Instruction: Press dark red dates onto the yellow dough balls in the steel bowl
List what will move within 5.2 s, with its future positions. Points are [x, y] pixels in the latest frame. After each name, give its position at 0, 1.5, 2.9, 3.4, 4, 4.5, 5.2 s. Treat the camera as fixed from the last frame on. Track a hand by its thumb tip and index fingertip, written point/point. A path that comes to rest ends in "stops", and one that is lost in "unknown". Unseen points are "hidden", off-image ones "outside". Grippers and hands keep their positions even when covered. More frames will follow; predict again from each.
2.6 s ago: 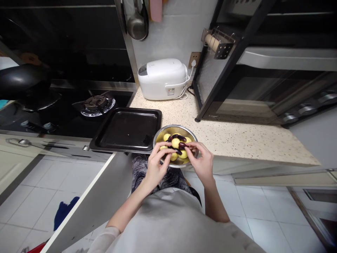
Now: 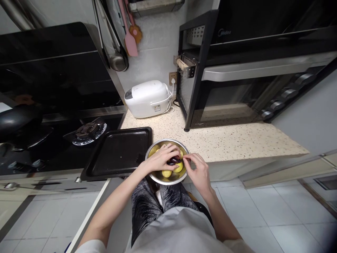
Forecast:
handful of dark red dates: [173, 160] [167, 154] [120, 152] [100, 162] hidden hidden [97, 169]
dark red date: [172, 162] [177, 159] [163, 163] [159, 158] hidden hidden hidden
left hand: [179, 167]/[180, 160] [173, 155]/[171, 152] [128, 152]/[125, 151] [105, 162]/[104, 161] [103, 161]/[105, 156] [104, 159]/[108, 151] [156, 157]/[157, 154]
right hand: [185, 159]/[182, 160] [178, 161]/[177, 160] [165, 164]/[158, 162] [162, 161]/[156, 159] [113, 171]/[105, 167] [113, 172]/[110, 168] [170, 169]/[164, 168]

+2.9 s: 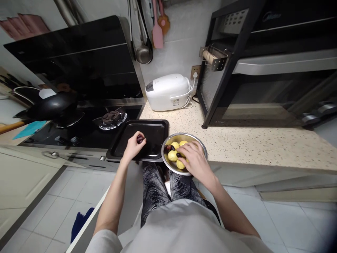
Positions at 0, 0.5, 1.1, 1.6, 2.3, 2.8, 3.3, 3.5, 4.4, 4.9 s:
handful of dark red dates: [140, 139] [122, 146] hidden hidden [120, 150] stops
small bunch of dark red dates: [168, 148] [168, 148] [168, 148] [168, 148] [172, 147] [172, 149] [171, 149] [165, 144] [124, 144] hidden
left hand: [146, 140]/[144, 139] [125, 146]/[124, 146] [124, 146]/[126, 141] [126, 143]/[129, 137] [171, 149]/[173, 146] [169, 151]/[174, 147] [169, 150]/[173, 149] [167, 147]/[166, 145] [123, 145]/[124, 146] [140, 133]/[143, 128]
right hand: [181, 156]/[175, 153] [178, 153]/[173, 150] [133, 155]/[126, 151] [133, 156]/[130, 152] [186, 161]/[181, 160] [191, 158]/[186, 157] [195, 157]/[190, 156] [202, 153]/[197, 152] [198, 154]/[200, 161] [200, 153]/[200, 158]

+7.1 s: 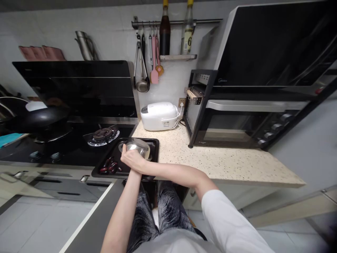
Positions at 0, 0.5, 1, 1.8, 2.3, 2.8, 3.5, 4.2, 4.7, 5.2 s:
steel bowl: [136, 148] [138, 143] [151, 139] [178, 165] [176, 168] [174, 167] stops
yellow dough ball: hidden hidden hidden hidden [138, 154] [169, 156] [174, 159] [173, 159] [167, 154] [167, 154]
yellow dough ball: hidden hidden [149, 163] [149, 163] [149, 163] [149, 163] [149, 163] [150, 166] [161, 164] [183, 165]
right hand: [129, 153]/[124, 146] [133, 150]/[130, 140] [158, 137]/[158, 127] [189, 163]/[188, 164] [190, 162]/[190, 162] [170, 167]/[169, 157] [178, 164]/[174, 157] [179, 164]/[174, 157] [168, 170]/[164, 163] [181, 167]/[181, 162]

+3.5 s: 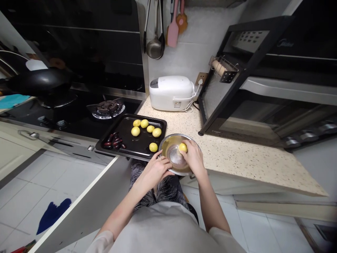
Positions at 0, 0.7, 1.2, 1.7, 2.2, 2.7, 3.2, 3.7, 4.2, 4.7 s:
yellow dough ball: [153, 147] [154, 148] [166, 151] [190, 154] [187, 155] [184, 153] stops
yellow dough ball: [156, 132] [156, 132] [156, 132] [156, 132] [156, 132] [156, 132] [158, 131] [158, 132] [175, 142] [178, 146]
left hand: [176, 174]/[171, 171] [154, 151]/[157, 143] [166, 157]/[170, 148] [178, 178]/[179, 161] [178, 179]/[174, 174] [178, 180]/[176, 172] [157, 137]/[161, 128] [156, 137]/[162, 130] [178, 148]/[181, 138] [179, 153]/[181, 143]
right hand: [184, 150]/[181, 143] [185, 151]/[181, 143] [173, 158]/[170, 149] [187, 155]/[188, 150] [187, 157]/[186, 153] [187, 155]/[186, 151] [187, 158]/[185, 156] [187, 159]/[185, 159] stops

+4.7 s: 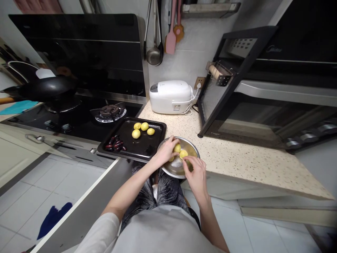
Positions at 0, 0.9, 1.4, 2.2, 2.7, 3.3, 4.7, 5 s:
yellow dough ball: [171, 157] [170, 152] [170, 151] [170, 157] [178, 165] stops
yellow dough ball: [136, 134] [136, 134] [136, 134] [136, 134] [136, 135] [167, 153] stops
left hand: [179, 155]/[180, 145] [173, 157]/[178, 145] [169, 154]/[178, 145] [154, 138]/[154, 130] [137, 139]/[138, 132] [168, 158]/[172, 150] [169, 155]/[172, 147] [154, 137]/[158, 129]
right hand: [184, 160]/[182, 161] [182, 160]/[180, 162] [181, 160]/[180, 160] [181, 162]/[181, 162] [182, 162]/[180, 162] [181, 161]/[179, 162] [181, 164]/[177, 163] [179, 167]/[174, 163]

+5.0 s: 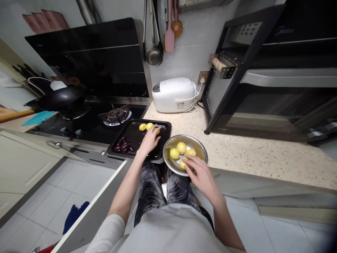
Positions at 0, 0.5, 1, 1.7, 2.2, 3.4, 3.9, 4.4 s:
yellow dough ball: [183, 164] [186, 164] [190, 163] [190, 163] [192, 162] [188, 166] [190, 162] [188, 165]
yellow dough ball: [175, 153] [175, 153] [175, 153] [180, 162] [180, 164] [179, 165] [179, 163] [179, 163]
yellow dough ball: [157, 131] [156, 133] [170, 144] [174, 150] [174, 150] [176, 152] stops
left hand: [159, 137]/[163, 128] [155, 137]/[159, 133] [171, 148]/[174, 142] [181, 166]/[186, 163] [183, 167]/[185, 165] [178, 164]/[183, 163] [152, 130]/[154, 121] [153, 129]/[156, 122]
right hand: [186, 165]/[181, 162] [188, 165]/[183, 163] [191, 163]/[188, 164] [193, 163]/[186, 161] [192, 162]/[188, 162] [186, 164]/[182, 165] [188, 166]/[182, 163] [186, 167]/[181, 162]

